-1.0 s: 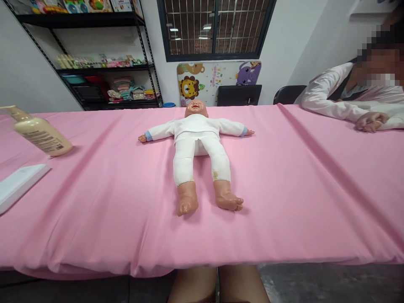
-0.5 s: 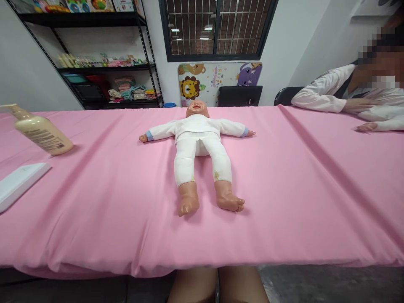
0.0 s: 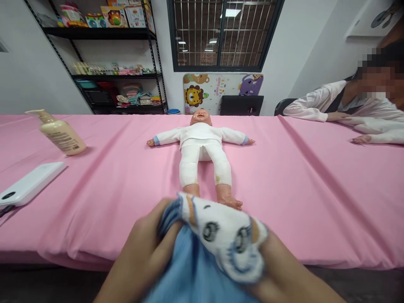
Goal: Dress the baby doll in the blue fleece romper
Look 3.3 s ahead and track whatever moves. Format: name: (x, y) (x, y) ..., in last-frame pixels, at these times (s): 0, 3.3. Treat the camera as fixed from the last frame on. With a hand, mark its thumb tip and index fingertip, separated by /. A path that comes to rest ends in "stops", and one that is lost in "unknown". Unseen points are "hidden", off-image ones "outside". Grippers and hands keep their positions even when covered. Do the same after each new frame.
blue fleece romper: (203, 257) (202, 167)
left hand: (181, 225)/(183, 219) (194, 139)/(194, 141)
right hand: (223, 254)/(220, 242) (202, 156)/(195, 144)

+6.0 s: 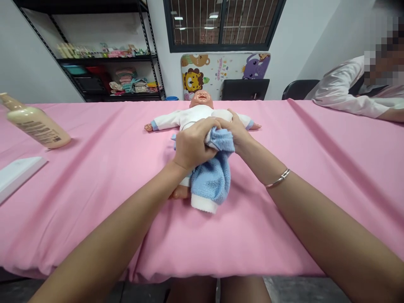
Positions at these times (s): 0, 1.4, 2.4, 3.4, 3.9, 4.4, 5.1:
baby doll in white top: (201, 119) (203, 129) (202, 135) (207, 126) (207, 138) stops
blue fleece romper: (210, 167) (200, 152) (201, 154) (207, 147) (210, 158) (209, 155) (212, 158)
left hand: (214, 139)/(218, 131) (200, 130)/(192, 122) (188, 132)/(186, 135) (182, 117)/(186, 128) (181, 132)/(181, 129) (189, 125)/(189, 125) (175, 129)/(171, 125)

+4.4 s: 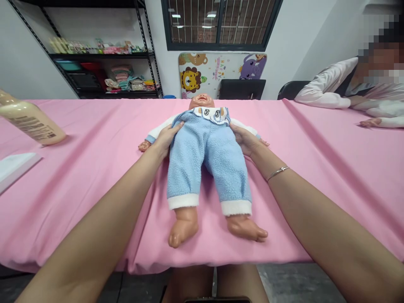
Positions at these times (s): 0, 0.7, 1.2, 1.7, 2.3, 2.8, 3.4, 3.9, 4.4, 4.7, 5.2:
baby doll in white top: (205, 135) (206, 135) (206, 141) (209, 140) (207, 138) (200, 137) (207, 139) (205, 138) (204, 136) (200, 140) (196, 138)
blue fleece romper: (206, 151) (208, 155) (210, 163) (213, 158) (209, 159) (203, 161) (208, 158) stops
left hand: (186, 122)/(186, 123) (172, 126)/(168, 122) (181, 130)/(183, 124) (182, 130)/(180, 112) (188, 123)/(179, 116) unknown
right hand: (225, 124)/(221, 124) (234, 117)/(240, 118) (173, 114)/(164, 100) (134, 129)/(133, 129) (168, 110)/(185, 118) (174, 106)/(174, 104) (214, 113)/(218, 114) (227, 137)/(230, 140) (237, 140)/(245, 125) (249, 146)/(253, 140) (236, 103)/(241, 94)

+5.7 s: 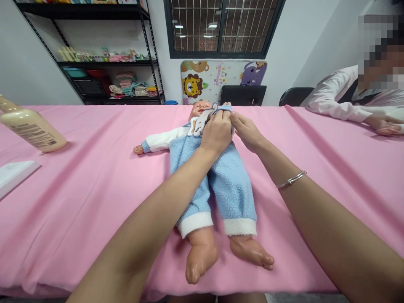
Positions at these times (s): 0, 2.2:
left hand: (226, 122)/(231, 113) (202, 128)/(190, 136)
right hand: (227, 111)/(220, 119) (242, 116)/(234, 120)

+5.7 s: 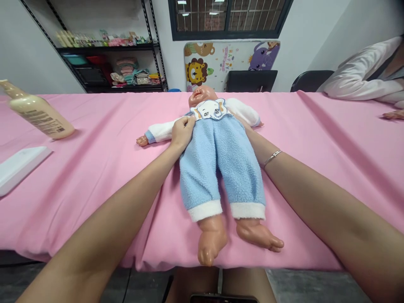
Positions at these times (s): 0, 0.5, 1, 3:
left hand: (192, 115)/(187, 128) (188, 118)/(183, 131) (177, 143)/(180, 142) (179, 114)/(169, 125)

